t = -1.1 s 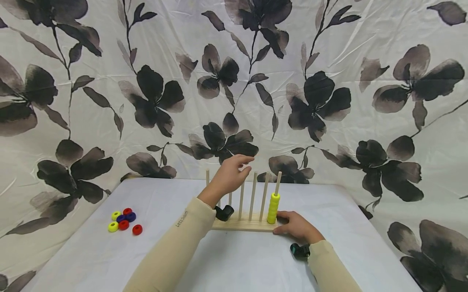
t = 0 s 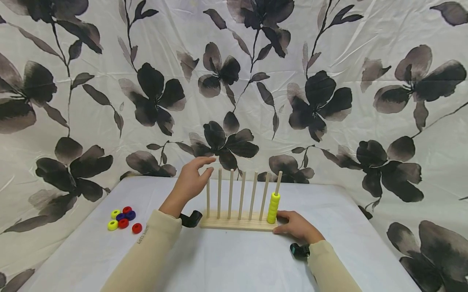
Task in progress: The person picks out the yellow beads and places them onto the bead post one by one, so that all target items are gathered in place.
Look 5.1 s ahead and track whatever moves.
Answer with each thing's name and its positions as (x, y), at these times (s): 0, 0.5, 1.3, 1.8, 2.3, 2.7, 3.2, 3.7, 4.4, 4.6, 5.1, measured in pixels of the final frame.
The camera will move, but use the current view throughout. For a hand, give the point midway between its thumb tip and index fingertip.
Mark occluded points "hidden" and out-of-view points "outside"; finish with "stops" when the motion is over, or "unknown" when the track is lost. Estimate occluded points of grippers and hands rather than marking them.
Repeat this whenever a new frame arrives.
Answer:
left hand: (209, 163) (196, 167) (172, 176) (158, 182) (146, 188) (140, 190) (129, 202) (121, 211) (114, 221) (114, 223) (113, 225)

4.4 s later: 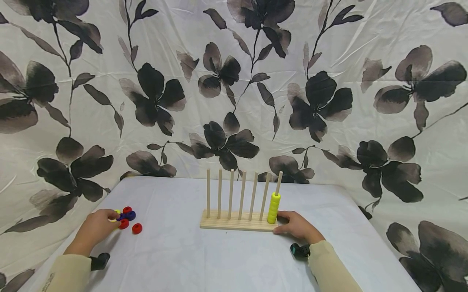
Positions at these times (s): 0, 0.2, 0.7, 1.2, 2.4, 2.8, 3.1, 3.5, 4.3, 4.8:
yellow bead: (113, 221) (114, 221) (114, 222) (113, 224) (109, 226) (111, 220) (118, 215) (134, 206) (166, 185) (183, 172)
left hand: (115, 221) (114, 223) (113, 225) (111, 226) (105, 228) (109, 221) (117, 215) (132, 205) (163, 185) (177, 172)

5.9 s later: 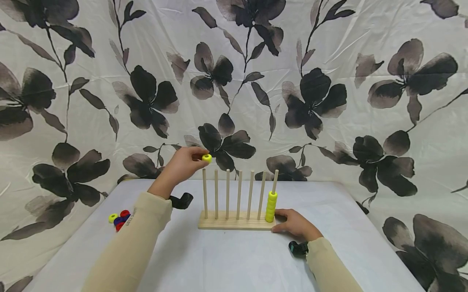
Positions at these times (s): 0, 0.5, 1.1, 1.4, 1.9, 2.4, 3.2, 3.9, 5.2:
yellow bead: (207, 158) (220, 155) (235, 155) (244, 156) (254, 158) (264, 162) (274, 168) (277, 168) (273, 190)
left hand: (202, 157) (215, 155) (230, 155) (237, 156) (248, 158) (257, 161) (268, 167) (270, 168) (258, 162)

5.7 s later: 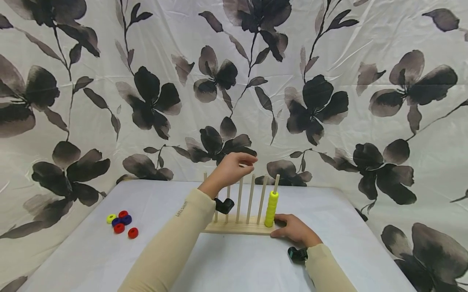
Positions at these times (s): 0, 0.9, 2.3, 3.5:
left hand: (249, 164) (219, 164) (158, 179) (120, 205)

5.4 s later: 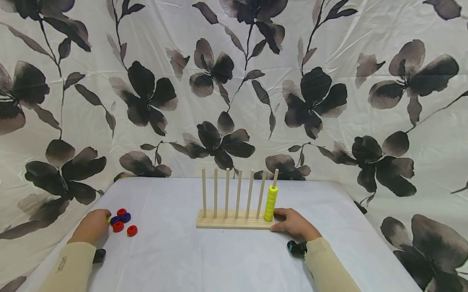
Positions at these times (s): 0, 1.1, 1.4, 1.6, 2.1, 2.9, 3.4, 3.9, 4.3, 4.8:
yellow bead: hidden (115, 207) (124, 203) (130, 201) (141, 196) (159, 194) (168, 189) (178, 182) (184, 175) (197, 167)

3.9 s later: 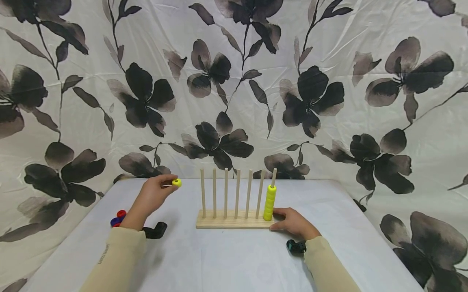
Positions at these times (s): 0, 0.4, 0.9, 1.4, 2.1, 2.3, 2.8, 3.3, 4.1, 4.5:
yellow bead: (177, 182) (183, 176) (196, 167) (211, 162) (231, 165) (238, 165) (253, 166) (263, 166) (273, 166) (276, 166)
left hand: (172, 181) (177, 175) (190, 167) (205, 163) (225, 166) (232, 166) (248, 166) (258, 166) (267, 165) (268, 165)

